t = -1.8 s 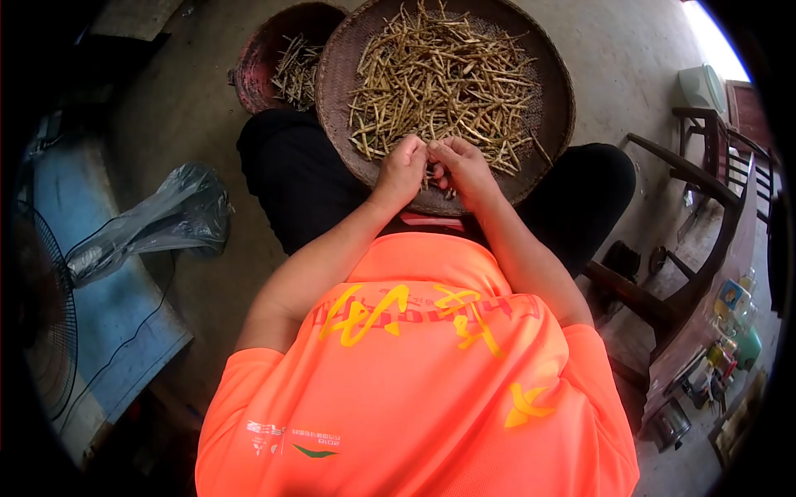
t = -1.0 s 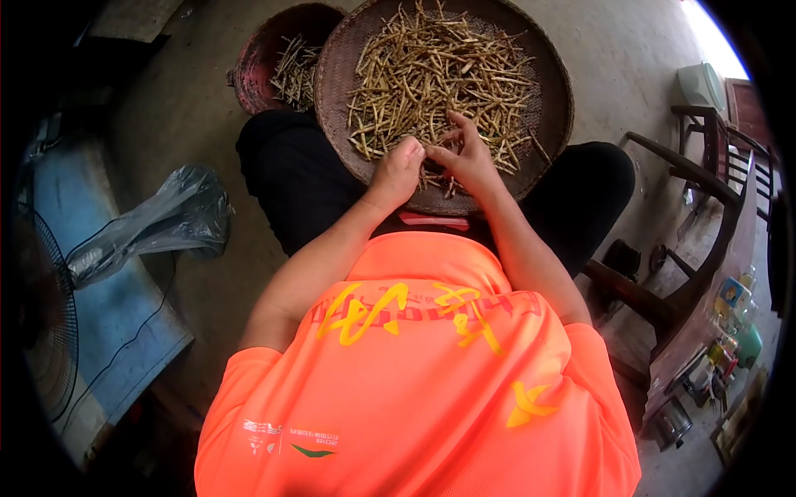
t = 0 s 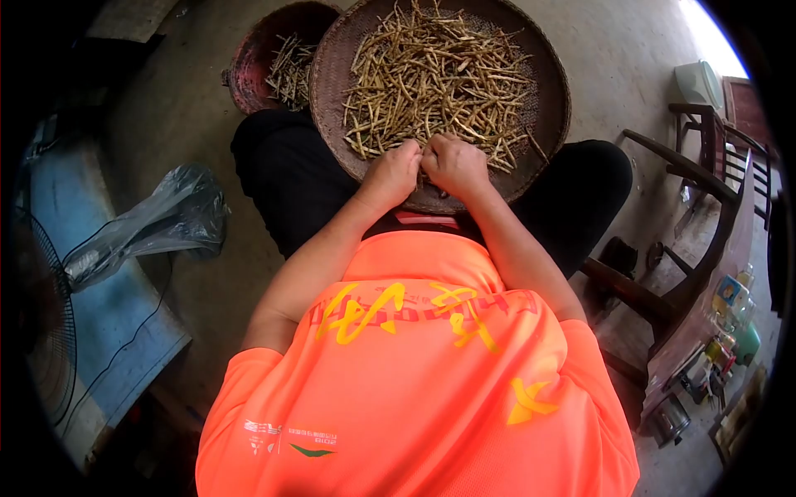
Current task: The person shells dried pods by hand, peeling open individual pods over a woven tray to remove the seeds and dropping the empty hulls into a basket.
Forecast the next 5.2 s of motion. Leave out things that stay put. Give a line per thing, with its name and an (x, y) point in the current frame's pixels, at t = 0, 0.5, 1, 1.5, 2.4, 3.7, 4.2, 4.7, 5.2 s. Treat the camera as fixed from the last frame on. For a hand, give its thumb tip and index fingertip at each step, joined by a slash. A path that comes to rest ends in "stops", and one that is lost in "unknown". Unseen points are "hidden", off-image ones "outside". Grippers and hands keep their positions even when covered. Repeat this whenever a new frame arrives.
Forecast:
dried bean pod: (422, 150) (420, 150) (424, 154) (427, 142) (430, 144) (416, 105) hidden hidden hidden
left hand: (419, 156)/(413, 156) (413, 152)/(409, 154) (414, 153)/(408, 155) (409, 148)/(406, 151) (423, 146)/(423, 150) (411, 131)/(412, 139) (343, 67)/(333, 59) (418, 133)/(417, 136) (424, 139)/(424, 142)
right hand: (429, 153)/(436, 152) (429, 154)/(432, 146) (435, 151)/(432, 145) (456, 132)/(450, 122) (437, 133)/(436, 139) (447, 125)/(441, 124) (427, 151)/(441, 146) (431, 148)/(438, 149) (432, 146)/(440, 146)

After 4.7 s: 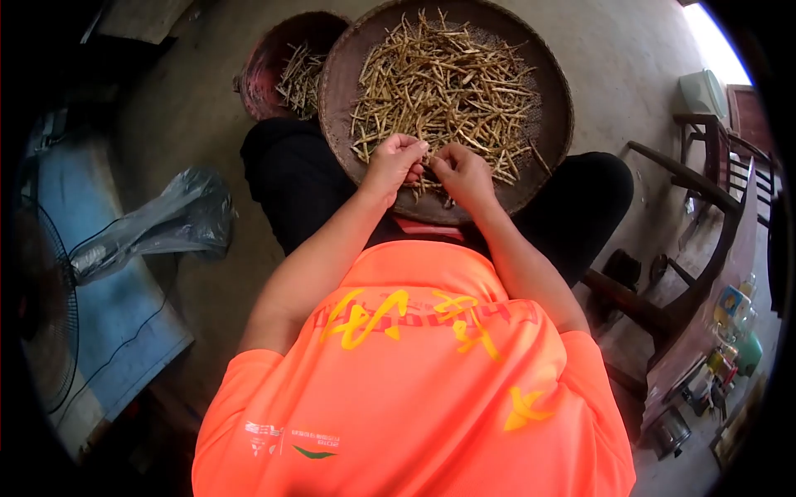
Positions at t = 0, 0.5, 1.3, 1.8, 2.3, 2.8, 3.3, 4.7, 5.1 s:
left hand: (423, 144)/(422, 148) (429, 150)/(428, 153) (438, 160)/(438, 163) stops
right hand: (435, 160)/(442, 161) (436, 157)/(444, 158) (444, 150)/(441, 153) (443, 149)/(439, 152) (444, 151)/(440, 155) (442, 150)/(439, 155) (442, 151)/(440, 157) (443, 150)/(441, 154) (448, 146)/(447, 149)

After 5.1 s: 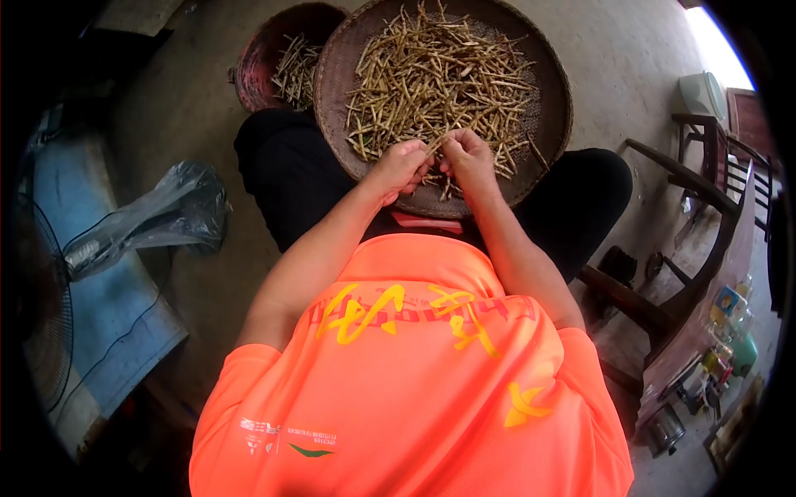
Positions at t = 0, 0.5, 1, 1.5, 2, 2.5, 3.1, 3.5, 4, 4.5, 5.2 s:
dried bean pod: (435, 145) (445, 141) (426, 164) (428, 172) (427, 164) (417, 135) hidden hidden hidden hidden hidden
dried bean pod: hidden hidden hidden hidden hidden hidden hidden (390, 123) (437, 135) (439, 139) (436, 148)
left hand: (426, 157)/(432, 162) (410, 148)/(422, 140) (429, 143)/(428, 144) (430, 148)/(429, 149) (424, 146)/(427, 146) (414, 137)/(417, 132) (386, 106)/(377, 106) (386, 128)/(376, 131) (434, 139)/(426, 136) (437, 147)/(433, 144) (435, 156)/(427, 157)
right hand: (445, 139)/(444, 141) (464, 128)/(461, 133) (430, 152)/(439, 153) (438, 153)/(435, 159) (438, 150)/(433, 155) (434, 147)/(434, 152) (443, 142)/(443, 148) (443, 141)/(442, 147) (446, 133)/(441, 130) (449, 135)/(443, 135) (443, 146)/(436, 147)

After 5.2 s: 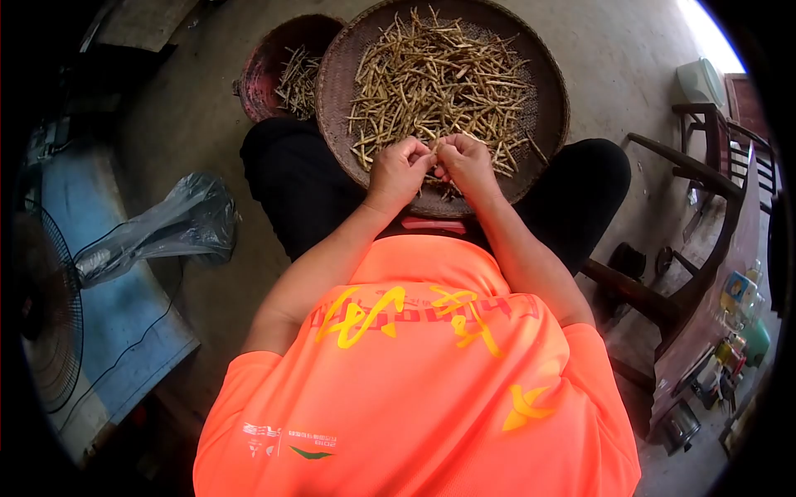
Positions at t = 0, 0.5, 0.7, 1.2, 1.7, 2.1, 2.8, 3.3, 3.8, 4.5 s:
left hand: (434, 156)/(426, 158) (429, 151)/(428, 155) (428, 151)/(428, 157) (428, 146)/(428, 157) (423, 144)/(421, 156) (419, 146)/(418, 158) (425, 145)/(423, 157) (425, 149)/(421, 160) stops
right hand: (441, 147)/(434, 148) (439, 142)/(433, 148) (438, 142)/(435, 149) (436, 146)/(433, 151) (432, 143)/(431, 149) (430, 141)/(431, 145) (435, 148)/(428, 145) (449, 138)/(445, 135) (433, 142)/(430, 146) (440, 136)/(436, 138)

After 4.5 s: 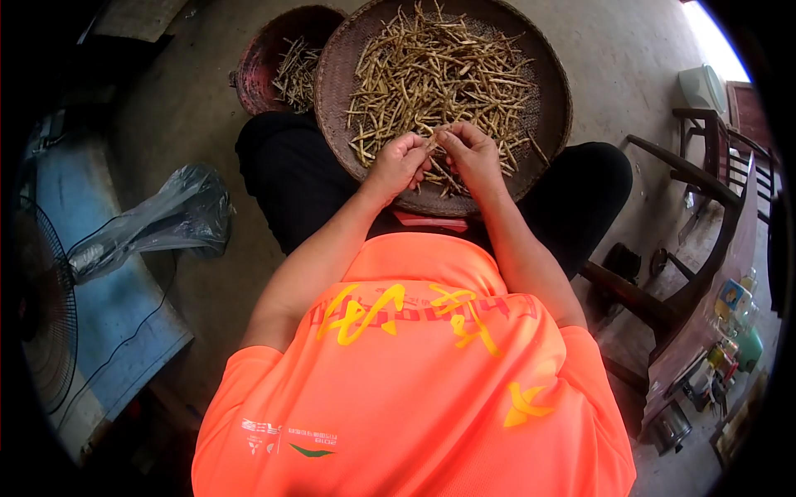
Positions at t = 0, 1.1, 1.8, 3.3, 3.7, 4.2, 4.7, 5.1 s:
dried bean pod: (432, 143) (311, 75) hidden hidden hidden hidden hidden hidden
left hand: (426, 149)/(430, 152) (310, 73)/(325, 74) (419, 139)/(424, 137) (427, 152)/(424, 155) (426, 148)/(420, 149) (425, 148)/(419, 152) (421, 148)/(419, 151) (418, 151)/(417, 158)
right hand: (442, 134)/(438, 135) (445, 138)/(445, 132) (445, 128)/(441, 134) (434, 143)/(430, 145) (437, 144)/(433, 149) (434, 145)/(431, 151) (435, 150)/(433, 152) (427, 149)/(429, 152)

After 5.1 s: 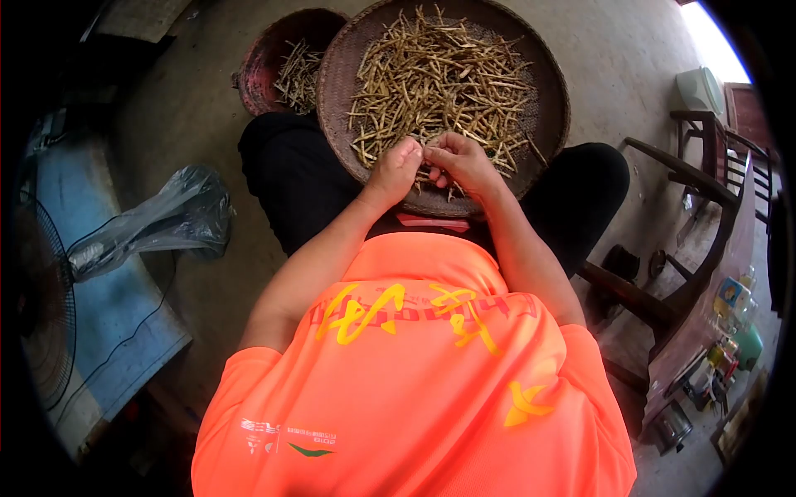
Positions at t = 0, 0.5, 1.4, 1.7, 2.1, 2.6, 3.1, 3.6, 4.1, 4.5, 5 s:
dried bean pod: (424, 149) (430, 150) (423, 147) (431, 142) (433, 149) (321, 68) hidden hidden hidden hidden hidden
dried bean pod: hidden hidden hidden hidden hidden hidden (412, 100) (418, 143) (431, 134) (428, 141) (427, 144)
left hand: (419, 152)/(418, 159) (421, 151)/(415, 155) (418, 155)/(416, 156) (412, 154)/(421, 148) (429, 154)/(432, 152) (335, 78)/(343, 80) (414, 96)/(402, 103) (411, 135)/(415, 144) (427, 155)/(424, 155) (429, 162)/(423, 162) (428, 162)/(424, 163)
right hand: (428, 150)/(430, 153) (445, 146)/(445, 141) (426, 149)/(425, 152) (452, 129)/(447, 133) (446, 133)/(442, 136) (449, 136)/(442, 135) (447, 137)/(440, 138) (439, 137)/(432, 136) (433, 146)/(430, 150) stops

